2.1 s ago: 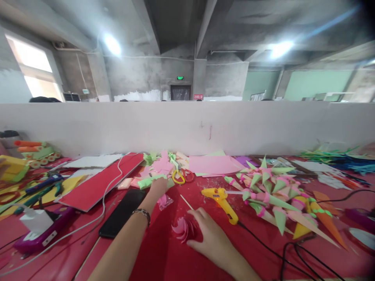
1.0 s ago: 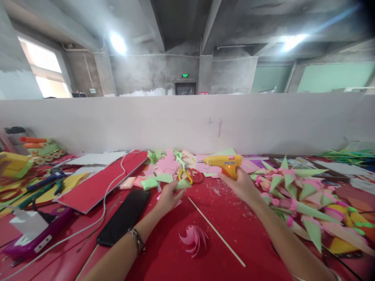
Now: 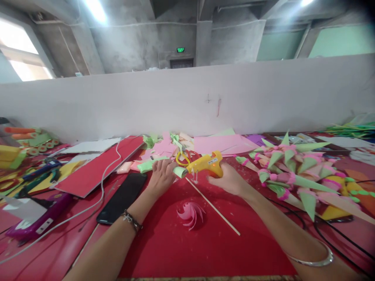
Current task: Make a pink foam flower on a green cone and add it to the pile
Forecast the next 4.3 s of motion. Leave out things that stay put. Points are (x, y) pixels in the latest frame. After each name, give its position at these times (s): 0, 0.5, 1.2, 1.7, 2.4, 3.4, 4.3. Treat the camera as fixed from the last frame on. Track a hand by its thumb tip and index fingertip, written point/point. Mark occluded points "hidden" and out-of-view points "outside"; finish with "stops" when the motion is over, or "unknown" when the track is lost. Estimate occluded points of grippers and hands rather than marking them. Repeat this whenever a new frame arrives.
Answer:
left hand: (172, 170)/(176, 165) (172, 170)/(176, 165) (172, 170)/(175, 164) (172, 170)/(174, 165) (171, 170)/(174, 165) (174, 174)/(173, 170) (177, 175)/(175, 172)
right hand: (209, 177)/(210, 174) (214, 176)/(214, 174) (211, 171)/(211, 159) (214, 172)/(210, 161) (218, 168)/(215, 158) (217, 168)/(216, 158) (215, 168)/(213, 158)

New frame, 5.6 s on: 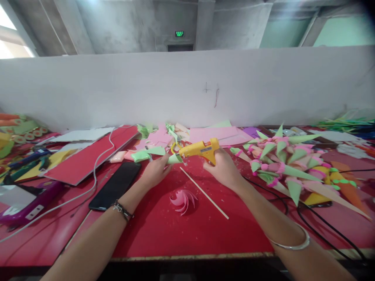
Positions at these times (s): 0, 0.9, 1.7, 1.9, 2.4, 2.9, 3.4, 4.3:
yellow hot glue gun: (203, 149) (201, 154) (217, 146) (223, 151) (223, 154) (227, 155) stops
pink foam flower: (183, 201) (183, 201) (183, 201) (183, 201) (183, 201) (183, 199) (190, 179) (187, 184)
right hand: (208, 160)/(204, 154) (208, 163)/(202, 152) (219, 156)/(223, 148) (226, 160)/(229, 155) (223, 163)/(228, 164) (180, 192)/(177, 192) (196, 170)/(196, 171) (191, 171)/(188, 173)

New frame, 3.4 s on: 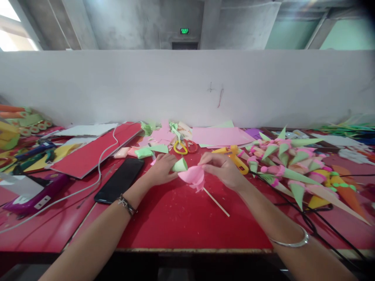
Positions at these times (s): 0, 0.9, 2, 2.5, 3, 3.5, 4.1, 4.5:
pink foam flower: (193, 176) (190, 181) (188, 172) (187, 172) (188, 175) (190, 172) (194, 165) (195, 167)
right hand: (200, 168)/(200, 168) (195, 169)/(193, 170) (187, 178)/(184, 167) (187, 180)/(184, 165) (184, 184)/(182, 172) (187, 177)/(184, 170) (192, 168)/(191, 163) (191, 174)/(186, 162)

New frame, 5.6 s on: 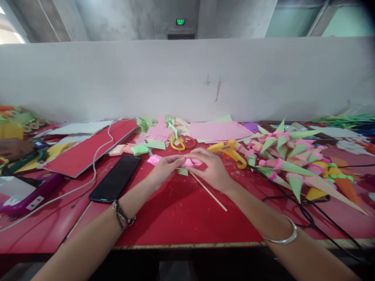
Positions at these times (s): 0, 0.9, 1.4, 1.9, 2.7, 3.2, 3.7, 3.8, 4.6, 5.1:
light green cone: (183, 172) (183, 172) (183, 172) (183, 172) (180, 170) (184, 171) (181, 162) stops
pink foam flower: (191, 162) (192, 161) (191, 161) (191, 160) (198, 151) (201, 154) (198, 151) (196, 153) (190, 159) (190, 159)
left hand: (186, 159)/(190, 158) (186, 159)/(186, 158) (186, 159)/(185, 158) (185, 159)/(185, 157) (182, 180)/(182, 168) (180, 174)/(183, 172) (184, 169)/(181, 165) stops
right hand: (188, 167)/(183, 159) (189, 165)/(183, 158) (188, 163)/(183, 157) (189, 163)/(184, 156) (201, 152)/(197, 146) (205, 152)/(203, 148) (200, 153)/(199, 145) (196, 156)/(195, 148) (190, 160)/(189, 155) (189, 161)/(190, 159)

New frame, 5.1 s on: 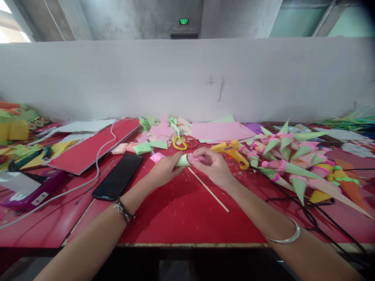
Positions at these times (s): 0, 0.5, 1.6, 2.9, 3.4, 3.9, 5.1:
pink foam flower: (192, 158) (193, 158) (193, 160) (191, 166) (187, 170) (188, 172) (188, 177)
left hand: (186, 167)/(183, 164) (185, 166)/(181, 163) (184, 168)/(185, 164) (193, 175)/(191, 176) (187, 172)/(189, 173) (185, 171)/(187, 173) (188, 170)/(193, 166)
right hand: (192, 161)/(193, 159) (193, 160)/(191, 157) (191, 164)/(184, 152) (184, 173)/(183, 149) (183, 175)/(177, 161) (182, 180)/(176, 162) (191, 169)/(176, 169)

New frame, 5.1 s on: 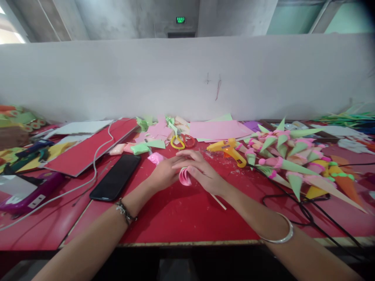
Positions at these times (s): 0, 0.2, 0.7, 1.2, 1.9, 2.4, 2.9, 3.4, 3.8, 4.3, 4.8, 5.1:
light green cone: hidden hidden hidden (188, 162) (187, 162) (186, 175) (177, 185) stops
pink foam flower: (185, 176) (183, 169) (188, 162) (189, 152) (184, 148) (180, 168) hidden hidden hidden hidden hidden hidden
small bag of bright pink clay: (156, 158) (156, 158) (156, 158) (156, 158) (161, 163) (164, 165) (175, 164) (175, 164) (176, 166) (177, 169) (178, 173) (176, 167)
left hand: (185, 170)/(191, 165) (186, 172)/(185, 174) (190, 174)/(185, 182) (191, 176)/(189, 187) (169, 168)/(173, 163) (164, 170)/(166, 162) (176, 170)/(180, 154) (176, 168)/(177, 154) (178, 171)/(179, 153) (178, 170)/(181, 153) (179, 171)/(183, 157) (171, 167)/(177, 151)
right hand: (187, 168)/(173, 169) (183, 176)/(173, 164) (182, 171)/(180, 168) (183, 168)/(182, 171) (182, 168)/(180, 161) (183, 179)/(184, 156) (186, 163)/(183, 161) (184, 165)/(179, 160) (182, 169)/(176, 162) (181, 172)/(175, 167) (181, 176)/(178, 178) (188, 169)/(185, 169)

